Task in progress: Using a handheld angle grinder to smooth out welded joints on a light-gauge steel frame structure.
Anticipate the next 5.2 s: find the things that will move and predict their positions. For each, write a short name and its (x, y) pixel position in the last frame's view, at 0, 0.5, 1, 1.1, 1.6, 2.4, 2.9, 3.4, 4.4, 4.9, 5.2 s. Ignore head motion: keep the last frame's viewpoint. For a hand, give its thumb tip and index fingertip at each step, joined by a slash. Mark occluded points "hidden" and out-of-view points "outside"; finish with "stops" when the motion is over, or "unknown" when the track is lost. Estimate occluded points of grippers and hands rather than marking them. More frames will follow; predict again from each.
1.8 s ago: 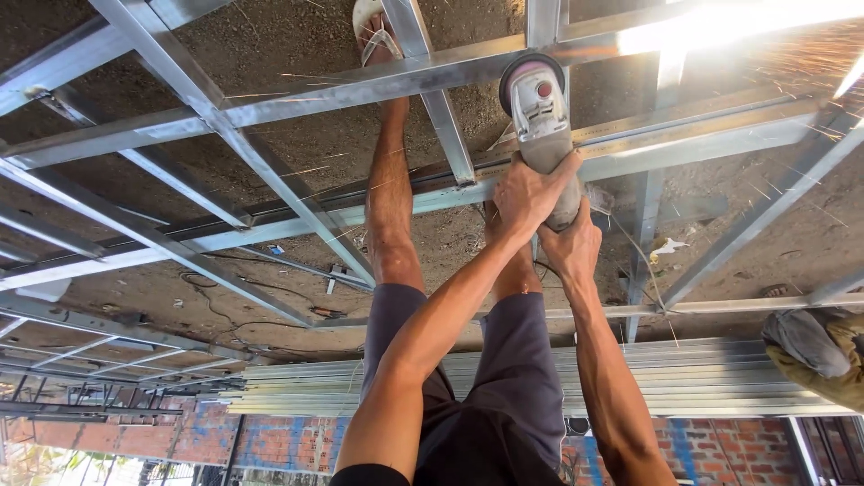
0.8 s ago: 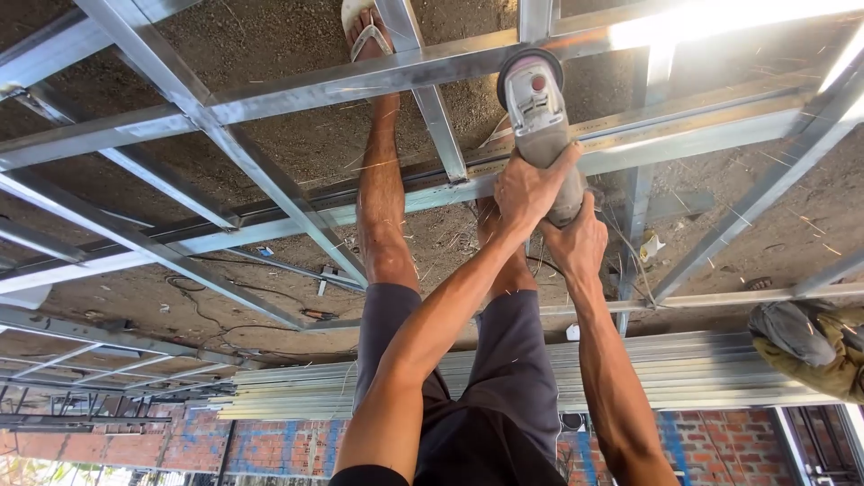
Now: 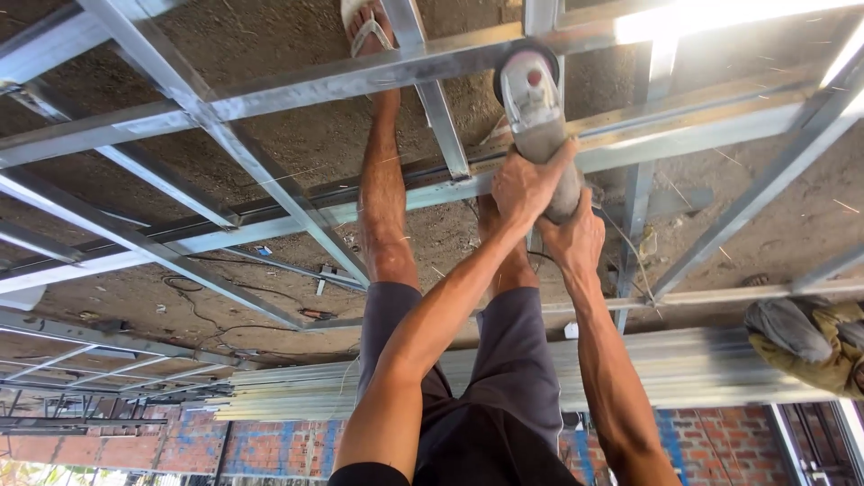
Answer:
grey corded angle grinder: (539, 127) (577, 124) (558, 123) (562, 122) (559, 121) (556, 119) (554, 117) (537, 98) (540, 150) (542, 134) (535, 170)
left hand: (580, 144)/(534, 152) (604, 157)/(567, 147) (593, 147)/(555, 143) (598, 148)/(559, 141) (589, 147)/(551, 140) (594, 147)/(548, 145) (593, 146)/(548, 150) (581, 124)/(526, 125) (580, 175)/(529, 173) (582, 161)/(526, 155) (578, 197)/(531, 193)
right hand: (538, 216)/(569, 202) (567, 204)/(603, 196) (562, 202)/(597, 188) (563, 204)/(599, 191) (558, 202)/(595, 188) (551, 202)/(583, 190) (529, 196)/(569, 180) (525, 179)/(558, 169) (510, 222)/(539, 214) (518, 210)/(543, 205) (514, 241)/(540, 230)

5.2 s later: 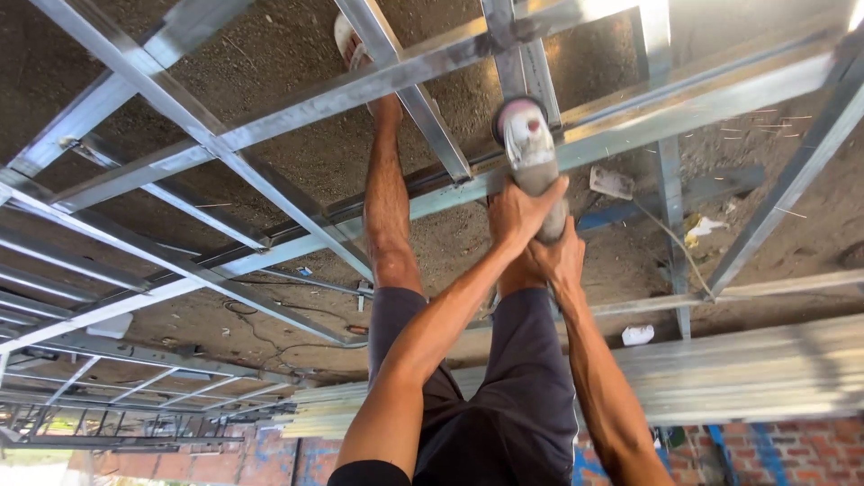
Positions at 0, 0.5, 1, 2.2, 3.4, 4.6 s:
grey corded angle grinder: (533, 163) (525, 128) (527, 89) (529, 108) (501, 114) (558, 90)
left hand: (569, 184)/(527, 187) (567, 148)/(518, 148) (569, 114)/(518, 117) (568, 132)/(513, 129) (542, 137)/(491, 135) (606, 128)/(539, 111)
right hand: (525, 240)/(553, 226) (518, 210)/(549, 195) (516, 184)/(545, 173) (518, 195)/(550, 176) (501, 203)/(530, 183) (508, 177)/(536, 160)

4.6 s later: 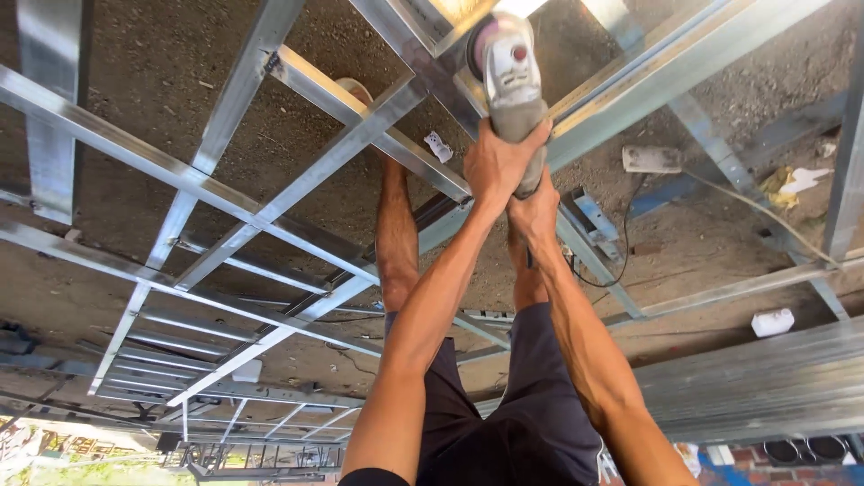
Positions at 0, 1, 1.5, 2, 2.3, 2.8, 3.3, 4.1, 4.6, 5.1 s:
grey corded angle grinder: (514, 99) (440, 155) (442, 144) (407, 126) (387, 118) (423, 144) (472, 227) (402, 321) (278, 365) outside
left hand: (554, 125)/(501, 123) (475, 162)/(448, 178) (473, 155)/(438, 161) (444, 134)/(418, 154) (398, 106)/(397, 126) (451, 164)/(419, 165) (527, 257)/(472, 242) (438, 362)/(420, 308) (253, 429)/(261, 378) outside/(119, 482)
right hand: (496, 189)/(523, 165) (475, 229)/(496, 199) (466, 218)/(489, 191) (433, 216)/(458, 187) (399, 196)/(425, 185) (438, 233)/(461, 202) (490, 300)/(512, 265) (455, 377)/(468, 342) (405, 409)/(405, 361) (756, 386)/(758, 387)

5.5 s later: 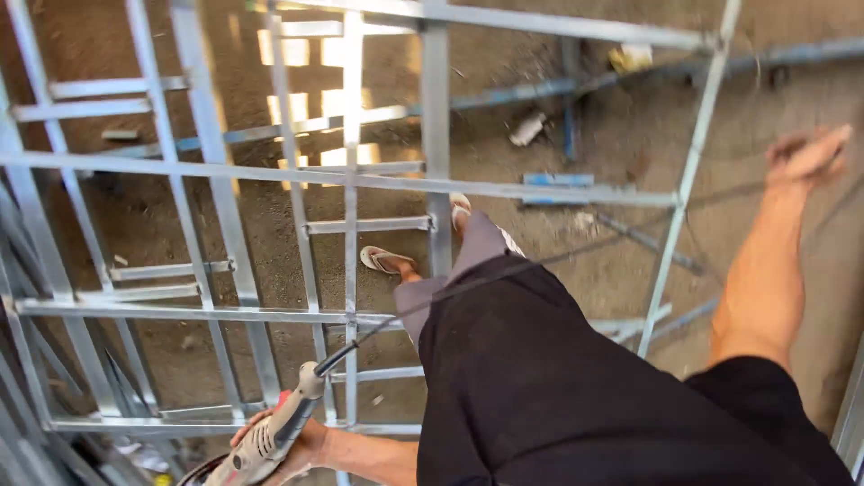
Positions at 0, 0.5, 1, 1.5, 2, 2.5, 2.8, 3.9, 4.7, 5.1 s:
grey corded angle grinder: (266, 439) (234, 404) (223, 362) (286, 342) (395, 307) (422, 228) (396, 162) (346, 102) outside (354, 15)
left hand: (247, 418)/(265, 366) (250, 334)/(287, 289) (176, 392)/(217, 336) (267, 364)/(277, 320) (390, 331)/(378, 280) (411, 244)/(409, 202) (379, 157)/(368, 141) (354, 94)/(336, 91) outside outside/(354, 21)
right hand: (853, 131)/(823, 136) (405, 309)/(380, 319) (443, 314)/(409, 311) (733, 225)/(734, 197) (773, 103)/(769, 73) (732, 115)/(717, 89) (578, 80)/(554, 68) (475, 9)/outside outside outside

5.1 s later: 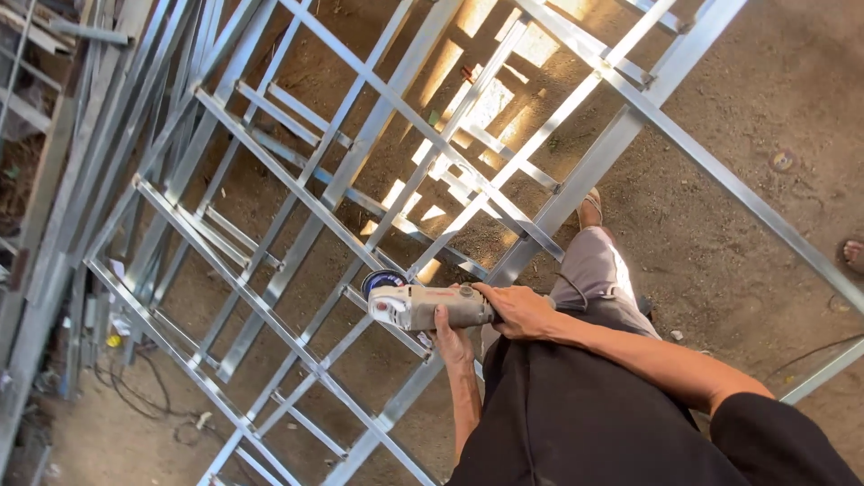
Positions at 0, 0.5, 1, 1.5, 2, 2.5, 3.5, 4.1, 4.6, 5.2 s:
grey corded angle grinder: (427, 306) (497, 267) (550, 191) (524, 193) (522, 198) (520, 197) (528, 192) stops
left hand: (439, 291)/(428, 301) (511, 235)/(491, 252) (541, 161)/(557, 191) (513, 167)/(527, 197) (513, 175)/(525, 202) (508, 172)/(522, 201) (520, 171)/(531, 198) (515, 163)/(529, 192) (522, 166)/(534, 192) (517, 167)/(525, 196)
right hand: (497, 324)/(476, 287) (558, 289)/(543, 256) (600, 211)/(604, 192) (567, 214)/(572, 198) (560, 218)/(567, 203) (561, 221)/(566, 206) (562, 217)/(567, 200) stops

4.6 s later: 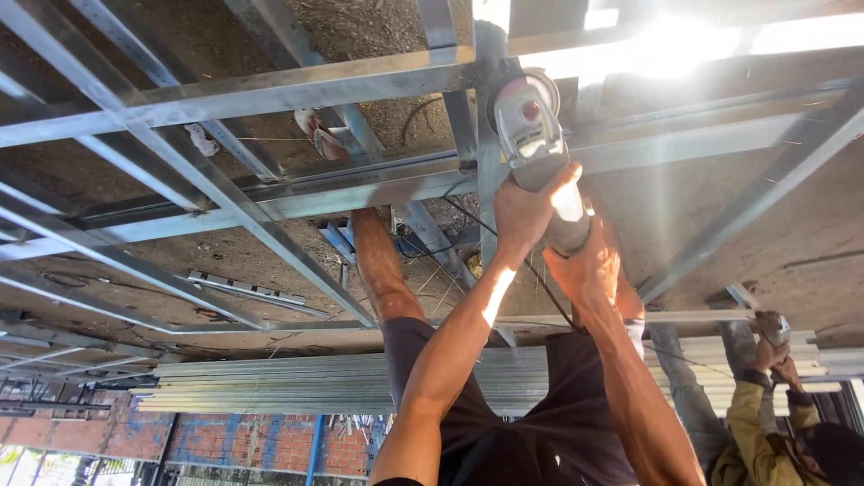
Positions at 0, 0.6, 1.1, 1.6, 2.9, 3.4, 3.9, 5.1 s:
grey corded angle grinder: (541, 157) (529, 151) (533, 152) (554, 160) (572, 150) (556, 155) (561, 151) (572, 145)
left hand: (586, 165)/(542, 173) (574, 162)/(523, 166) (579, 161)/(527, 166) (600, 164)/(566, 168) (603, 157)/(574, 166) (596, 154)/(567, 164) (587, 157)/(564, 167) (594, 155)/(575, 164)
right hand: (549, 250)/(576, 223) (544, 246)/(570, 219) (547, 245)/(575, 221) (573, 249)/(607, 230) (611, 247)/(634, 221) (587, 250)/(615, 225) (601, 250)/(629, 223) (608, 248)/(633, 224)

